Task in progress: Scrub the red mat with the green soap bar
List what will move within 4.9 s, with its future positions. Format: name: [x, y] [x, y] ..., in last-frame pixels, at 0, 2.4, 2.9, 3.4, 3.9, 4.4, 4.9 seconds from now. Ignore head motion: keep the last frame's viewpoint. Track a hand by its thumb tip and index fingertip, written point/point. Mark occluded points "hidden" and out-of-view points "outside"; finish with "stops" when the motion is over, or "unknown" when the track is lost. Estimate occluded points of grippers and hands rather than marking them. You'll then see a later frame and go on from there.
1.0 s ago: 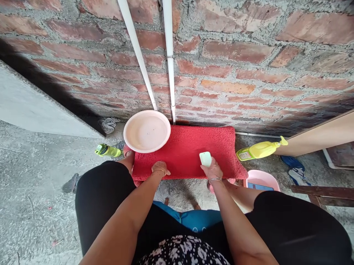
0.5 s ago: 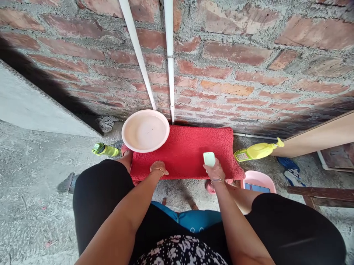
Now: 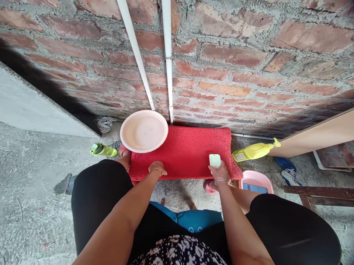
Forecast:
pale green soap-bar-shaped scrub brush: [215, 162] [196, 158] [196, 158] [196, 158] [192, 156] [201, 158] [206, 159]

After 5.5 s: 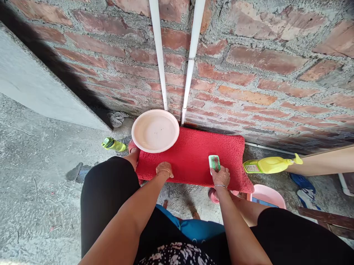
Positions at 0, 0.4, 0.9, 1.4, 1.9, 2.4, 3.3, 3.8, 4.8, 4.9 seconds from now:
pale green soap-bar-shaped scrub brush: [215, 164] [189, 159] [201, 152] [222, 154] [198, 141] [224, 149] [229, 147] [214, 160] [218, 162] [195, 164]
right hand: [211, 167]/[218, 166] [190, 164]/[193, 159] [201, 158]/[205, 155] [219, 156]/[224, 156] [199, 145]/[203, 142] [221, 151]/[225, 152] [226, 150]/[232, 150] [211, 164]/[217, 163] [217, 166]/[221, 165] [197, 171]/[201, 166]

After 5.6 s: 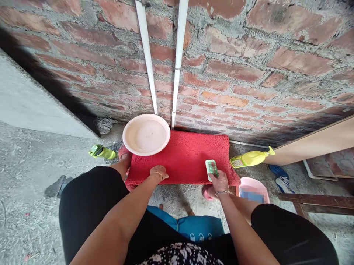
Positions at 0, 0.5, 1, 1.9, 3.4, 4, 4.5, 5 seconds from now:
pale green soap-bar-shaped scrub brush: [212, 170] [185, 169] [185, 181] [178, 181] [197, 175] [198, 176] [183, 179] [210, 177]
left hand: [170, 179]/[167, 173] [184, 168]/[185, 164] [187, 178]/[187, 170] [179, 175]/[179, 176] unknown
right hand: [210, 174]/[214, 172] [187, 175]/[189, 168] [190, 175]/[188, 171] [191, 177]/[192, 181] [197, 170]/[194, 169] [198, 182]/[201, 172] [184, 186]/[188, 177] [206, 180]/[213, 176]

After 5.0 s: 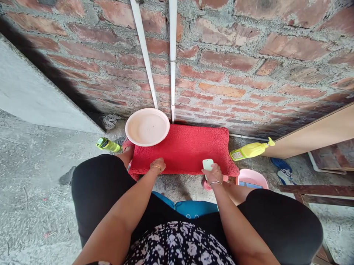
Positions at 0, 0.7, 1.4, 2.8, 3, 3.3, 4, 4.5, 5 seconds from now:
pale green soap-bar-shaped scrub brush: [209, 166] [200, 159] [185, 156] [182, 143] [175, 141] [192, 140] [195, 132] [220, 136] [217, 134]
right hand: [204, 170]/[211, 166] [197, 164]/[202, 160] [183, 160]/[188, 155] [179, 147]/[184, 143] [173, 145]/[176, 141] [187, 143]/[192, 140] [192, 136]/[197, 133] [215, 137]/[221, 137] [212, 136]/[218, 135]

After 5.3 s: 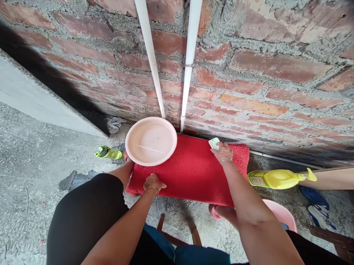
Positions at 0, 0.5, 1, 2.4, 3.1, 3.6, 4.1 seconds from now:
pale green soap-bar-shaped scrub brush: [215, 144] [238, 158] [181, 148] [194, 154] [231, 167] [239, 175] [247, 183]
left hand: [165, 187]/[156, 179] [165, 187]/[156, 179] [165, 188]/[155, 178] [165, 187]/[156, 178] [165, 186]/[156, 177] [164, 187]/[157, 181] [168, 198]/[166, 190]
right hand: [212, 150]/[217, 145] [229, 158]/[238, 158] [179, 155]/[181, 149] [191, 161]/[195, 155] [225, 169]/[232, 167] unknown

